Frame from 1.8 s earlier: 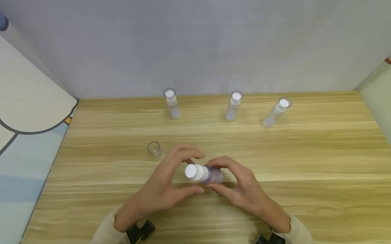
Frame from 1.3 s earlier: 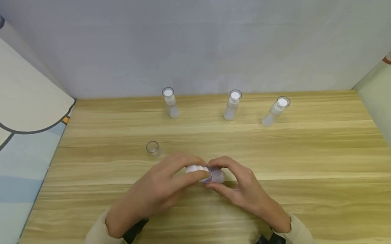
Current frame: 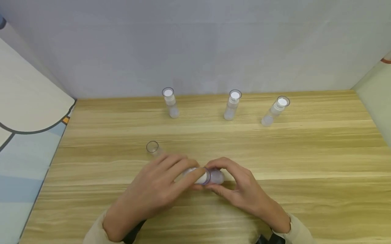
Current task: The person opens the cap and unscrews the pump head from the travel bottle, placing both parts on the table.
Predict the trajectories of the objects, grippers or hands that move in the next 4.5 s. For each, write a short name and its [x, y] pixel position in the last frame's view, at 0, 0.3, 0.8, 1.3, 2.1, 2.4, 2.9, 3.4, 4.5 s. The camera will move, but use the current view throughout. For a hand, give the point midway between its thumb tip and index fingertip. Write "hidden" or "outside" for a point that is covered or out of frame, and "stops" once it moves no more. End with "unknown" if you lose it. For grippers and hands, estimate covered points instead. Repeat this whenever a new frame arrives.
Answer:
white pump head: [199, 177] [197, 173] [197, 175] [196, 177] [185, 172] [183, 170] [185, 168] [188, 165] hidden
left hand: [201, 175] [204, 175] [202, 174] [199, 173] [190, 170] [188, 168] [189, 167] [189, 162] [178, 159]

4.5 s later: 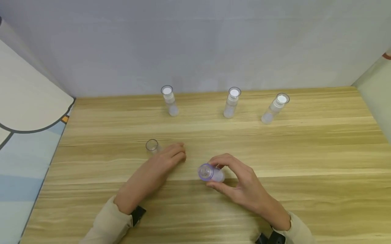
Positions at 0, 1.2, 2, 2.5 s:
clear purple-tinted travel bottle: [211, 174] [208, 169] [202, 158] [200, 154]
left hand: [178, 157] [164, 133] [157, 100] [165, 97]
right hand: [206, 171] [203, 168] [198, 158] [195, 154]

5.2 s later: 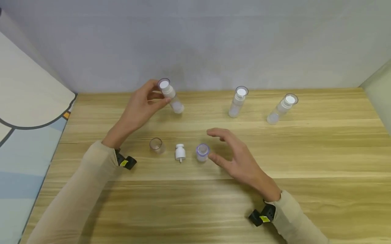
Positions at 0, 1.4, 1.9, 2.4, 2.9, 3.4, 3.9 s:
clear travel bottle with white pump: [172, 98] [203, 129] [208, 139] [210, 144] [213, 151] [216, 153] [215, 155]
clear plastic cap: [166, 86] [194, 123] [198, 134] [196, 141] [196, 150] hidden hidden
left hand: [168, 95] [197, 129] [202, 139] [206, 140] [209, 151] [208, 158] [204, 157]
right hand: [204, 143] [208, 134] [208, 141] [210, 146] [213, 150] [213, 153] [214, 154]

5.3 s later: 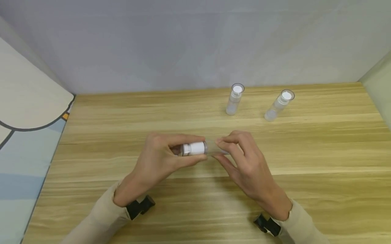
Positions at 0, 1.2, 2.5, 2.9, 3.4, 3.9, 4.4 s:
clear travel bottle with white pump: [208, 148] [210, 148] [208, 153] [214, 150] [216, 152] [221, 151] [223, 151]
clear plastic cap: [189, 149] hidden [188, 157] [183, 157] [184, 155] [175, 145] [155, 137]
left hand: [201, 147] [202, 146] [196, 156] [193, 157] [196, 157] [183, 144] [160, 132]
right hand: [212, 148] [209, 147] [206, 153] [216, 149] [219, 150] stops

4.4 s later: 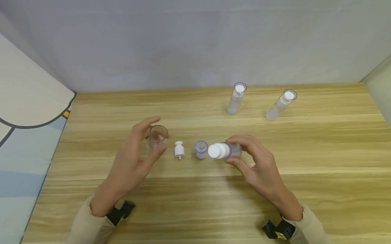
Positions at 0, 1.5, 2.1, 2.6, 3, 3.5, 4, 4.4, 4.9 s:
clear travel bottle with white pump: [225, 150] [229, 149] [228, 148] [226, 149] [225, 150] [224, 150] [221, 151] [217, 154] [215, 157]
clear plastic cap: [158, 136] [132, 142] stops
left hand: [163, 131] [138, 138] [140, 141] [140, 139] [138, 135] [140, 131] [158, 138] [182, 151] [199, 155]
right hand: [223, 150] [225, 151] [224, 152] [224, 153] [223, 153] [223, 153] [221, 154] [218, 156] [216, 158]

